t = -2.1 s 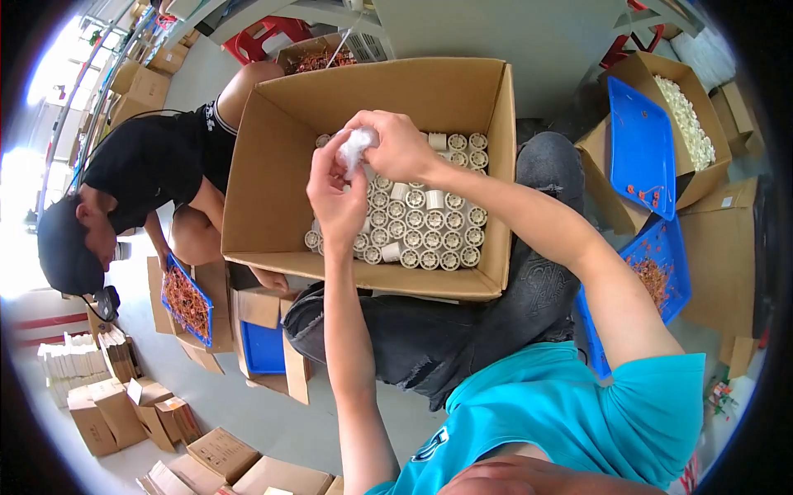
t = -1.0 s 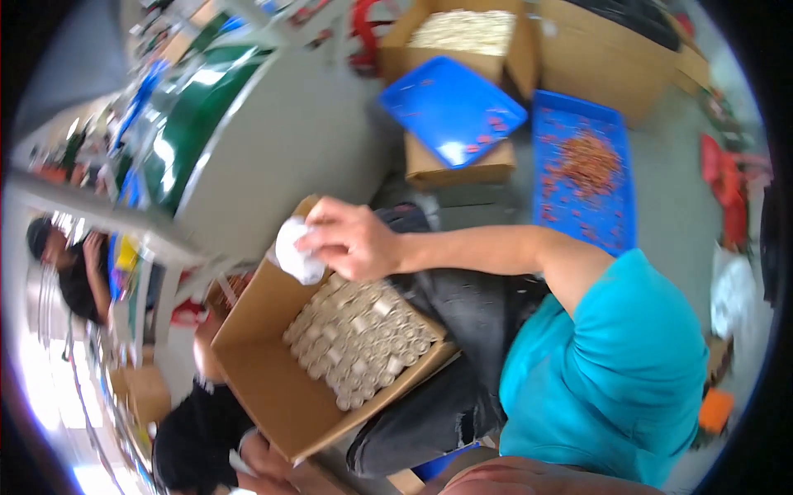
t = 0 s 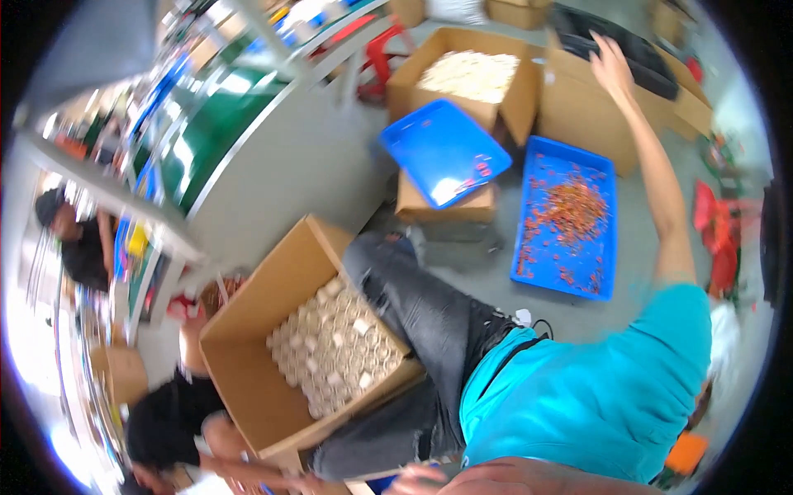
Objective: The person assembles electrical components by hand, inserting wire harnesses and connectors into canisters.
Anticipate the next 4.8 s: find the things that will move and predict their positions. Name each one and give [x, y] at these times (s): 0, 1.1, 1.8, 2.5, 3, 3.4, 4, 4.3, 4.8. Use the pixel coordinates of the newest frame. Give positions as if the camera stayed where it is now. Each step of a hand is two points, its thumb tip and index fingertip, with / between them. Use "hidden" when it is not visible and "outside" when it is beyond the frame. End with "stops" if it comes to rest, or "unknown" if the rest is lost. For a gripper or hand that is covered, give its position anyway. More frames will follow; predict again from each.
bunch of red and orange wire harnesses: hidden hidden hidden hidden hidden [569, 204] [563, 216] [568, 221] [617, 173]
left hand: [383, 475]/[367, 453] [368, 445]/[341, 456] [338, 305]/[329, 294] [356, 315]/[347, 302] [315, 348]/[306, 336] [316, 421]/[303, 412] [322, 412]/[311, 407] [329, 406]/[320, 400] [346, 383]/[334, 373]
right hand: [591, 54]/[593, 36] [378, 302]/[359, 272] [382, 301]/[361, 273] [369, 314]/[347, 285] [506, 241]/[514, 227] [557, 219]/[574, 197] [560, 231]/[567, 216] [577, 221]/[580, 215] [626, 164]/[623, 154]

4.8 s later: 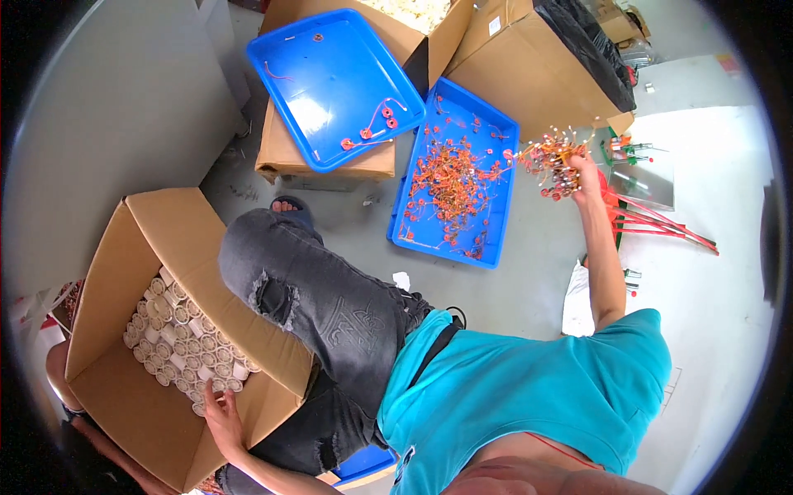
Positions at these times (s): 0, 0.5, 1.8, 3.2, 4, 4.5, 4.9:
bunch of red and orange wire harnesses: [553, 162] [467, 58] [327, 80] stops
white plastic canister: hidden hidden hidden [144, 430] [148, 423] [158, 424] [162, 416]
orange wire harness with red connector: hidden hidden hidden [127, 396] [120, 367] [150, 429] [156, 427]
left hand: [227, 391]/[208, 378] [233, 391]/[213, 379] [199, 292]/[186, 281] [145, 432]/[128, 400] [158, 404]/[131, 416] [157, 396]/[137, 414] [166, 392]/[142, 407]
right hand: [568, 159]/[565, 146] [495, 45]/[479, 36] [347, 243]/[343, 238] [120, 386]/[108, 372] [126, 362]/[107, 351] [154, 413]/[136, 418] [161, 415]/[147, 419]

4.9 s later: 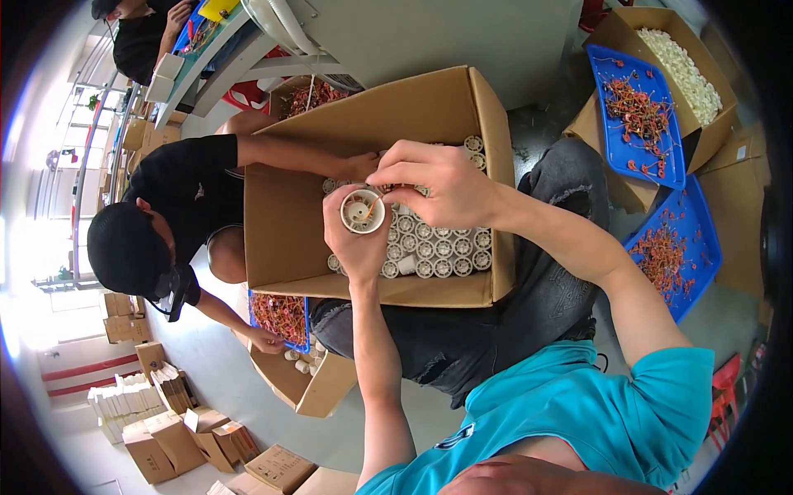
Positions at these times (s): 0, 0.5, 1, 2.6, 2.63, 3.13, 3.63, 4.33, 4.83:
white plastic canister: [362, 212] [389, 211] [382, 212] [395, 162] [399, 146] hidden hidden outside outside
white plastic canister: hidden hidden hidden hidden hidden hidden hidden [418, 157] [417, 197]
left hand: [387, 202]/[356, 189] [399, 204]/[381, 185] [399, 206]/[375, 187] [418, 179]/[370, 132] [422, 176]/[372, 121] [439, 165]/[441, 149] [440, 165]/[439, 156] [432, 169]/[412, 137] [404, 195]/[422, 171]
right hand: [390, 199]/[379, 187] [390, 219]/[386, 207] [388, 213]/[380, 206] [396, 174]/[395, 153] [398, 152]/[399, 133] outside outside [624, 123]/[626, 125] [608, 90]/[606, 72]

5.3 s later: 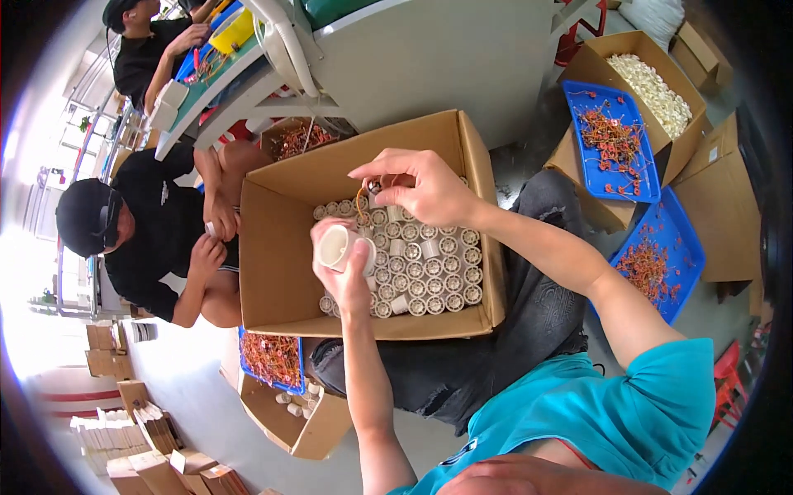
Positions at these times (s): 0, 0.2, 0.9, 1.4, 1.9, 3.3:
white plastic canister: [343, 250] [369, 249] [364, 256] [361, 235] [368, 235] [399, 236]
orange wire harness with red connector: [367, 193] [383, 202] [390, 201] [392, 217] [389, 219] [394, 238]
left hand: [365, 247]/[353, 223] [396, 253]/[376, 225] [395, 270]/[375, 242] [391, 233]/[354, 210] [392, 232]/[361, 208] [408, 234]/[392, 213]
right hand: [384, 199]/[363, 186] [396, 205]/[378, 193] [410, 198]/[393, 187] [413, 201]/[401, 188] [406, 217]/[396, 202] [400, 239]/[394, 233]

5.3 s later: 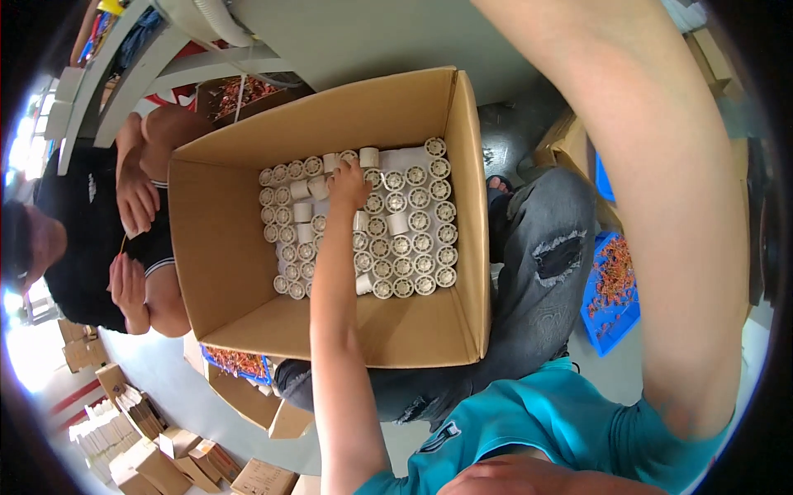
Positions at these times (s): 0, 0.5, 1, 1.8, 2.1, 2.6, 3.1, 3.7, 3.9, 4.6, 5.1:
white plastic canister: hidden hidden [352, 178] [462, 325] [429, 339] [342, 313] [312, 283] [329, 283] [347, 276] [380, 293] [386, 297]
orange wire harness with red connector: hidden hidden hidden [656, 132] [519, 176] [352, 220] [381, 243] [360, 258] [362, 262] [366, 270] [367, 270]
left hand: [369, 186]/[354, 161] [375, 187]/[367, 171] [350, 182]/[340, 169] [462, 305]/[447, 241] [456, 303]/[430, 268] [368, 274]/[329, 257] [340, 244]/[293, 240] [343, 243]/[299, 246] [349, 248]/[315, 234] [385, 257]/[364, 236] [387, 261]/[366, 239]

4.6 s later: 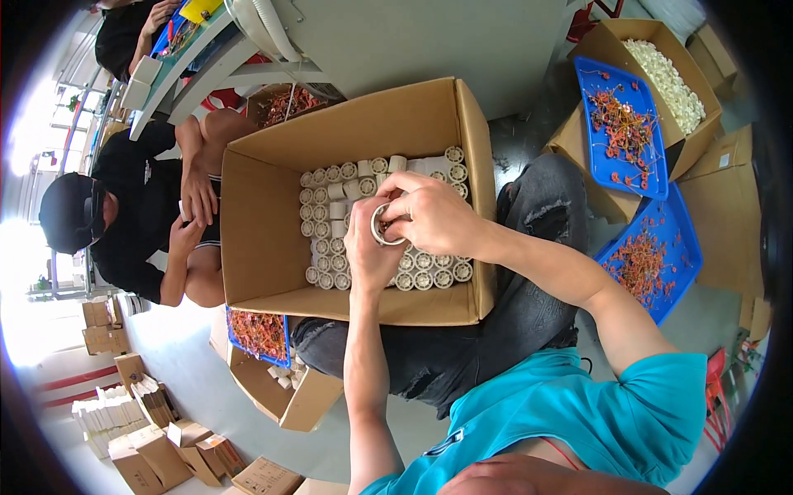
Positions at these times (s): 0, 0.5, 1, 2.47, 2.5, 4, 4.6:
white plastic canister: [390, 224] [394, 225] [395, 225] hidden hidden outside hidden
white plastic canister: hidden hidden hidden hidden hidden [411, 220] [353, 244]
orange wire harness with red connector: hidden hidden hidden hidden hidden [608, 103] [381, 179]
left hand: [404, 222]/[386, 199] [405, 227]/[388, 203] [403, 227]/[387, 203] [397, 212]/[400, 199] [396, 212]/[399, 197] [437, 230]/[431, 196] [386, 263]/[377, 228]
right hand: [392, 229]/[384, 219] [398, 227]/[388, 224] [397, 227]/[384, 225] outside outside [618, 110]/[614, 99] [395, 171]/[382, 161]

